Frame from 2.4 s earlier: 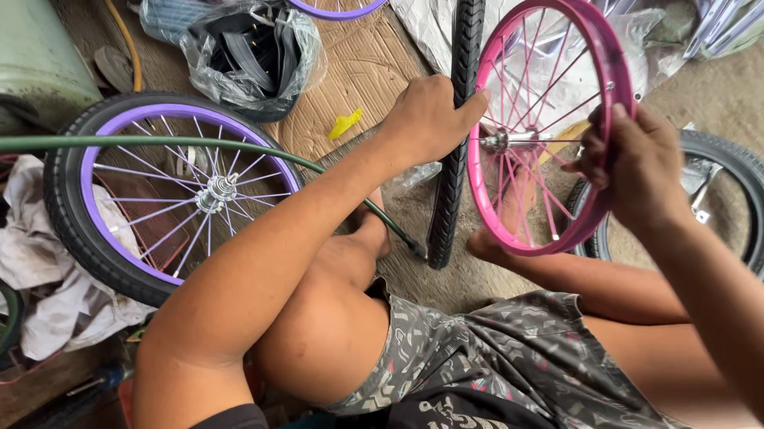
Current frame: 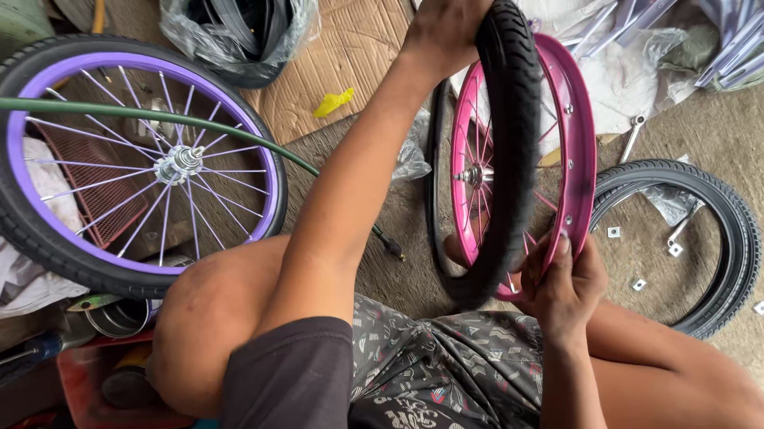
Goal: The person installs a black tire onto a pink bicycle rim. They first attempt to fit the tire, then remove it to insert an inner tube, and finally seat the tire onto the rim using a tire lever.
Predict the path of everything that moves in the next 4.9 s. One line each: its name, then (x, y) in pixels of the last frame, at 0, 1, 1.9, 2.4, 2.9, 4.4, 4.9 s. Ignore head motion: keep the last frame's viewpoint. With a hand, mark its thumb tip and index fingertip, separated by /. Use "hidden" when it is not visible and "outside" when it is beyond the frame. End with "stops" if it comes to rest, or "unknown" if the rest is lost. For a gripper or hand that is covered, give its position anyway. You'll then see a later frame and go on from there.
black bicycle tire: (511, 149) (523, 179) (526, 177) (500, 181) (506, 175) (478, 161) (471, 151)
pink spoked bicycle rim: (513, 173) (461, 194) (453, 195) (433, 190) (436, 188) (416, 178) (409, 178)
left hand: (487, 28)/(486, 4) (399, 89)/(404, 61) (379, 114)/(381, 83) (374, 143)/(361, 107) (377, 145)/(368, 114) (452, 362)/(437, 298) (452, 341)/(429, 303)
right hand: (566, 239)/(548, 245) (534, 270)/(523, 261) (521, 282)/(510, 276) (504, 257)/(502, 247) (512, 254)/(507, 240) (482, 237)/(487, 219) (488, 230)/(481, 218)

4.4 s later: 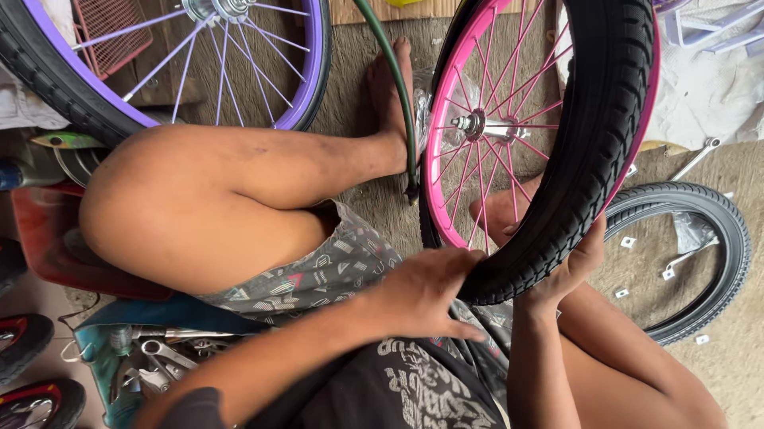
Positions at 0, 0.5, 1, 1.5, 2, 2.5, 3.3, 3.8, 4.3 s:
black bicycle tire: (593, 137) (591, 123) (526, 105) (488, 77) (542, 65) (489, 110) (390, 129) (457, 149) (484, 156)
pink spoked bicycle rim: (507, 129) (499, 126) (492, 81) (523, 75) (525, 85) (513, 106) (447, 141) (487, 147) (506, 157)
left hand: (473, 327)/(480, 263) (473, 305)/(465, 264) (471, 245)/(466, 212) (452, 218)/(452, 169) (482, 246)/(469, 197) (490, 66)/(491, 67) outside/(461, 13) (431, 6)/(509, 40) (495, 42)/(530, 107)
right hand: (557, 219)/(567, 202) (573, 216)/(564, 199) (560, 125)/(568, 94) (504, 107)/(532, 65) (534, 183)/(551, 89) (461, 235)/(501, 136) (388, 296)/(407, 214) (437, 317)/(453, 212) (433, 289)/(491, 257)

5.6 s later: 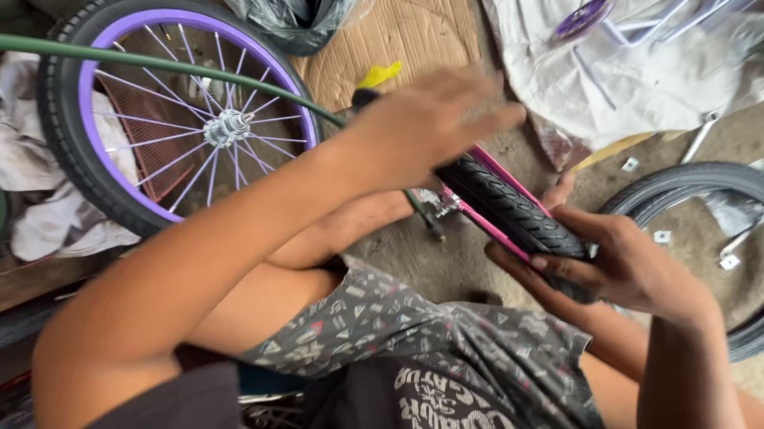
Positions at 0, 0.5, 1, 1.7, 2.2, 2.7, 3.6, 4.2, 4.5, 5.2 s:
black bicycle tire: (489, 197) (519, 154) (523, 159) (496, 162) (467, 183) (471, 203) (533, 175) (492, 182) (512, 151) (486, 138)
pink spoked bicycle rim: (468, 197) (487, 180) (488, 183) (481, 187) (462, 193) (469, 194) (497, 190) (488, 201) (485, 180) (515, 199)
left hand: (459, 180)/(513, 115) (486, 138)/(499, 115) (477, 128)/(483, 118) (429, 130)/(442, 111) (418, 164)/(435, 147) (439, 180)/(441, 175) (467, 151)/(477, 126) (619, 212)/(610, 185) (672, 174)/(662, 179) (635, 210)/(637, 154)
right hand: (549, 265)/(542, 226) (543, 192)/(581, 148) (537, 196)/(575, 156) (528, 210)/(574, 179) (500, 233)/(507, 189) (482, 248)/(500, 206) (611, 255)/(633, 217) (652, 272)/(653, 243) (635, 252)/(640, 217) (621, 205)/(641, 205)

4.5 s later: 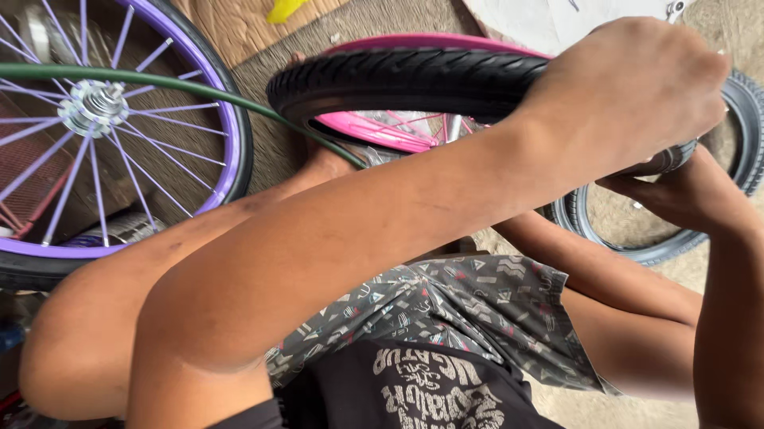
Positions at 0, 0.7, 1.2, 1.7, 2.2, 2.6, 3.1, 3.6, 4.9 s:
black bicycle tire: (472, 81) (441, 72) (539, 146) (639, 143) (641, 157) (638, 158) (644, 152) (648, 154) (606, 159)
pink spoked bicycle rim: (444, 122) (482, 143) (508, 133) (513, 122) (503, 154) (499, 157) (492, 157) (487, 164) (465, 180)
left hand: (659, 91)/(647, 99) (617, 140)/(619, 71) (546, 202)/(567, 113) (561, 201)/(547, 187) (590, 244)/(566, 205) (620, 227)/(585, 149) (614, 194)/(617, 163) (590, 222)/(598, 188) (536, 255)/(550, 235)
right hand: (610, 181)/(614, 140) (600, 134)/(618, 130) (569, 180)/(624, 141) (668, 143)/(742, 107) (584, 251)/(574, 223) (567, 262)/(566, 236) (573, 269)/(594, 214) (593, 288)/(590, 247) (560, 321)/(550, 254)

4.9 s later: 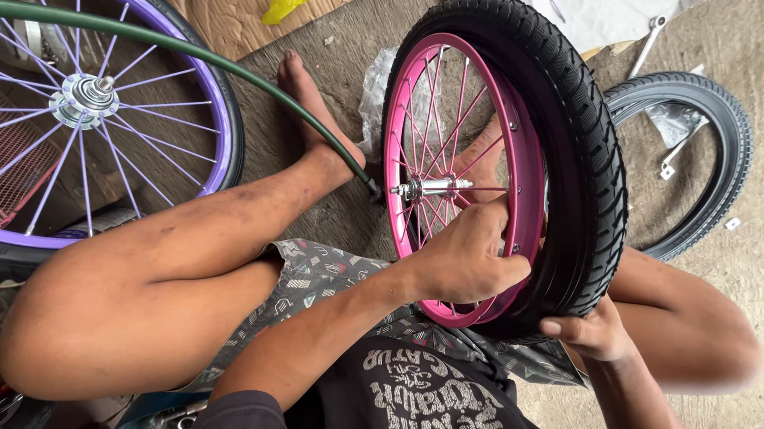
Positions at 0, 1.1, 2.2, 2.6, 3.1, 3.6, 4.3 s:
black bicycle tire: (591, 167) (594, 154) (600, 140) (586, 135) (510, 95) (500, 97) (481, 98)
pink spoked bicycle rim: (454, 185) (449, 164) (440, 157) (436, 148) (402, 100) (392, 104) (403, 104)
left hand: (521, 260)/(536, 240) (594, 157)/(560, 177) (523, 266)/(521, 244) (509, 214)/(509, 222) (435, 91)/(450, 146) (427, 77)/(443, 133) (439, 63)/(478, 85)
right hand: (546, 327)/(537, 261) (546, 252)/(536, 220) (553, 220)/(548, 190) (557, 213)/(542, 166) (454, 247)/(469, 230) (442, 244)/(451, 224) (456, 236)/(472, 190)

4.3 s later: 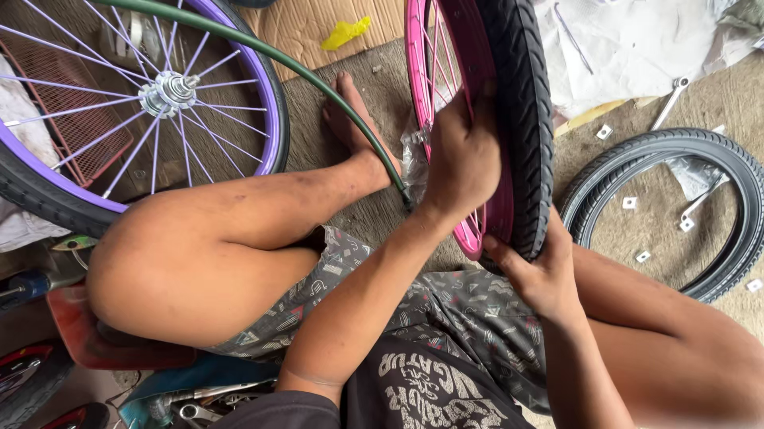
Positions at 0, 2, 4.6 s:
black bicycle tire: (525, 119) (494, 53) outside
pink spoked bicycle rim: (456, 119) (426, 84) outside
left hand: (493, 86)/(523, 108) (466, 88)/(450, 44) outside
right hand: (490, 240)/(508, 201) (515, 121)/(516, 63) outside

